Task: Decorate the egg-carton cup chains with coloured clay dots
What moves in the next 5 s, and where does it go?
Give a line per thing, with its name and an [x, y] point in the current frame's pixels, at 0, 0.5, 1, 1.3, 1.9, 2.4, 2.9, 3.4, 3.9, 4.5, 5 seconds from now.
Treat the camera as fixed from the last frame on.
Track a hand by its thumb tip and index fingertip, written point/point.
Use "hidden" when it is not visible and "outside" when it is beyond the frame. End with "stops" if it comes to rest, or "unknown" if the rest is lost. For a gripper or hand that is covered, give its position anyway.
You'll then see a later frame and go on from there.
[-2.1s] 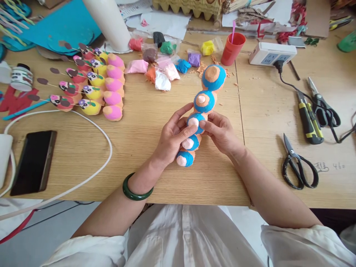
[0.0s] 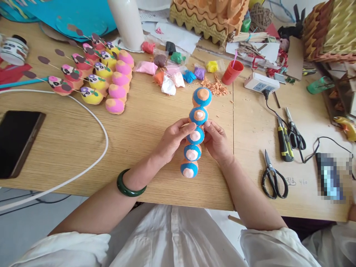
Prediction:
blue and orange egg-carton cup chain: [195, 135] [191, 141] [184, 145] [183, 145] [186, 144] [185, 147] [192, 148] [191, 147] stops
left hand: [199, 120]/[197, 125] [192, 113]/[190, 122] [195, 118]/[188, 116] [197, 120]/[189, 114] [196, 119]/[192, 112] [196, 124]/[189, 117] [197, 122]/[192, 127] [198, 124]/[192, 120] [196, 121]/[193, 119] [198, 121]/[191, 111] [194, 116]/[197, 114]
right hand: [205, 120]/[202, 127] [196, 124]/[194, 130] [192, 127]/[190, 133] [192, 128]/[191, 133] [193, 127]/[193, 132] [192, 128]/[193, 136] [190, 125]/[197, 136] [196, 124]/[195, 134] [197, 123]/[198, 132] stops

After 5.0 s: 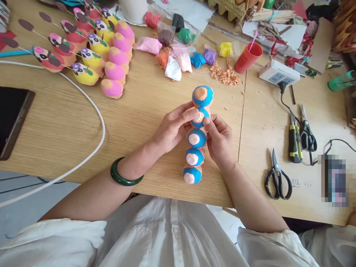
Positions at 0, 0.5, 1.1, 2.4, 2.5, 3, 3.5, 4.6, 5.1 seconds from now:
left hand: [203, 105]/[205, 104] [200, 116]/[198, 115] [199, 113]/[201, 111] [202, 121]/[204, 107] [201, 120]/[203, 108] [203, 115]/[206, 106] [207, 116]/[204, 108] [203, 120]/[201, 110] [197, 111]/[199, 110]
right hand: [203, 114]/[204, 125] [197, 118]/[200, 129] [203, 119]/[202, 125] [204, 125]/[203, 127] [203, 126]/[202, 128] [211, 117]/[209, 125] [212, 116]/[207, 124] [202, 121]/[201, 125] [203, 120]/[205, 125]

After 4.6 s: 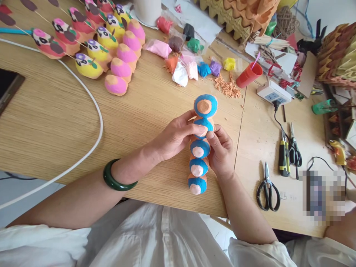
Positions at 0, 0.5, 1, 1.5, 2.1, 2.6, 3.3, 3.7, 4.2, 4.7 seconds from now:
left hand: [208, 129]/[207, 119] [205, 120]/[205, 119] [214, 127]/[211, 119] [213, 130]/[205, 115] [212, 118]/[210, 118] [213, 128]/[206, 121] [213, 123]/[208, 120] [212, 126]/[210, 118] [212, 124]/[206, 119] [213, 129]/[210, 119]
right hand: [206, 130]/[204, 133] [208, 128]/[208, 133] [209, 128]/[208, 135] [209, 126]/[208, 135] [213, 122]/[209, 132] [213, 122]/[207, 131] [211, 122]/[206, 131] [214, 119]/[207, 126] [212, 122]/[206, 128] [212, 122]/[209, 131]

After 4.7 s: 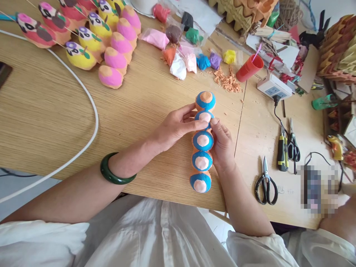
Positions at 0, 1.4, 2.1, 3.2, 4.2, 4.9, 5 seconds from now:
left hand: [213, 122]/[209, 112] [210, 118]/[213, 106] [208, 122]/[206, 116] [214, 122]/[214, 109] [207, 123]/[213, 114] [206, 114]/[207, 115] [208, 119]/[208, 115]
right hand: [211, 116]/[209, 125] [212, 121]/[211, 131] [202, 122]/[204, 135] [209, 119]/[209, 133] [207, 126]/[206, 137] [207, 125]/[204, 135] [207, 124]/[205, 135]

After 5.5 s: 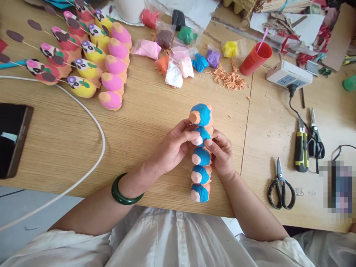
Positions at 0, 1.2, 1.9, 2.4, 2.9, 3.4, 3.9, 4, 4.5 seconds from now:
left hand: [202, 132]/[200, 125] [207, 137]/[205, 127] [209, 139]/[208, 124] [207, 137]/[209, 118] [203, 130]/[202, 129] [207, 134]/[205, 127] [207, 137]/[202, 127] [206, 135]/[203, 126] [208, 132]/[204, 123]
right hand: [204, 138]/[204, 146] [207, 136]/[205, 143] [201, 134]/[205, 145] [211, 127]/[212, 141] [203, 133]/[207, 145] [206, 131]/[210, 145] [206, 131]/[209, 145] [207, 131]/[209, 144] [209, 128]/[212, 142]

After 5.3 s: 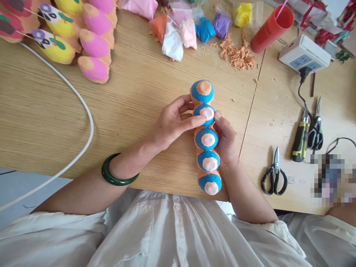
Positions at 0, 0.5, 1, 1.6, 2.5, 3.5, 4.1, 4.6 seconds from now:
left hand: [211, 115]/[203, 102] [210, 119]/[202, 101] [204, 112]/[205, 104] [209, 123]/[205, 105] [206, 121]/[205, 105] [209, 115]/[202, 103] [213, 125]/[200, 105] [209, 119]/[205, 108]
right hand: [214, 107]/[209, 122] [211, 109]/[209, 124] [206, 111]/[207, 127] [205, 110]/[207, 127] [207, 107]/[209, 125] [214, 104]/[210, 119] [215, 110]/[212, 123] [217, 114]/[214, 125]

